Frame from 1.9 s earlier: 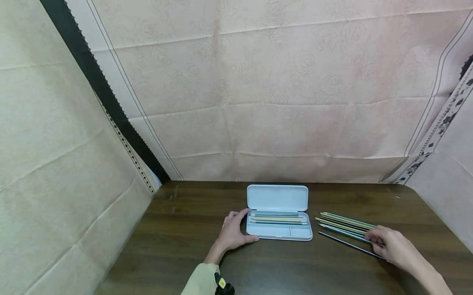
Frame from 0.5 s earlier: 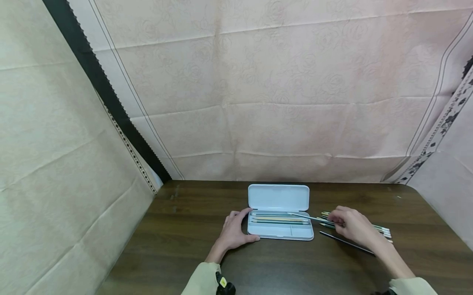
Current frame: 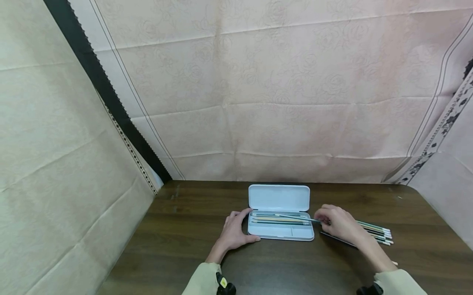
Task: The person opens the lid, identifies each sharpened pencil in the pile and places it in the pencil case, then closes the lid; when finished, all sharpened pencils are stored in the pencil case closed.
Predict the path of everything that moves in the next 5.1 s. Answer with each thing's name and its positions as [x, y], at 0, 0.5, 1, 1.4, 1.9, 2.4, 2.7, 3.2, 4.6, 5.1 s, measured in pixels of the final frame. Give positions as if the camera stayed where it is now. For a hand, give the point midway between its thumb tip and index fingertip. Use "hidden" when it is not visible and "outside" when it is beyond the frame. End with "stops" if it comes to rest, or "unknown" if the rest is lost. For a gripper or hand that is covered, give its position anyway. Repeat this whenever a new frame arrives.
teal sharpened pencil: [305, 219] [292, 218] [283, 217] [280, 219] stops
right hand: [316, 222] [306, 221] [295, 221] [292, 221] [310, 219] [339, 226] [355, 234] [367, 242] [369, 243] [366, 241]

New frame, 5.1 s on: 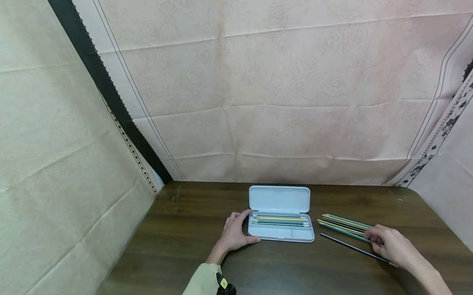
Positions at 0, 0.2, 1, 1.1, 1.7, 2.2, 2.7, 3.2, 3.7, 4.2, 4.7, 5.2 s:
teal sharpened pencil: [353, 234] [347, 232] [322, 224] [319, 223] [292, 219] [282, 217] [280, 219] stops
right hand: [366, 242] [361, 239] [332, 228] [328, 227] [305, 225] [295, 224] [293, 224] [321, 218] [356, 222] [366, 224] [368, 226] [368, 226]

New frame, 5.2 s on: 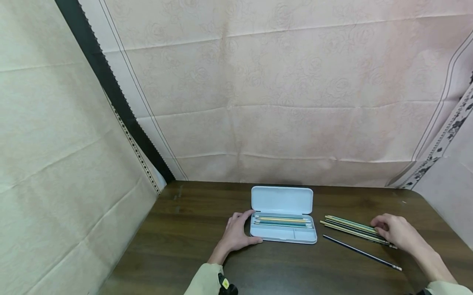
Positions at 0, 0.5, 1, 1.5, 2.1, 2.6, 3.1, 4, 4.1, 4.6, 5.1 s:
teal sharpened pencil: [358, 226] [358, 226] [358, 225] [357, 224] [345, 220] [334, 220] [317, 218] [290, 218] [287, 218] [284, 218] [283, 218]
right hand: [372, 229] [372, 229] [372, 229] [369, 229] [358, 226] [343, 223] [324, 222] [302, 221] [301, 221] [294, 222] [295, 219]

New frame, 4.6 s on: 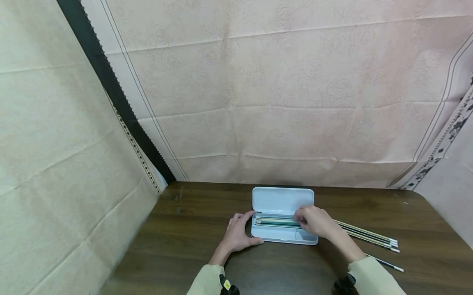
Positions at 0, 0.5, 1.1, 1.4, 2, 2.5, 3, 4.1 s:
left hand: [259, 225] [259, 225] [259, 225] [259, 225] [258, 225] [257, 224] [249, 207] [256, 216]
right hand: [295, 223] [296, 220] [312, 192] [310, 191] [310, 197] [311, 204] [311, 209] [312, 221]

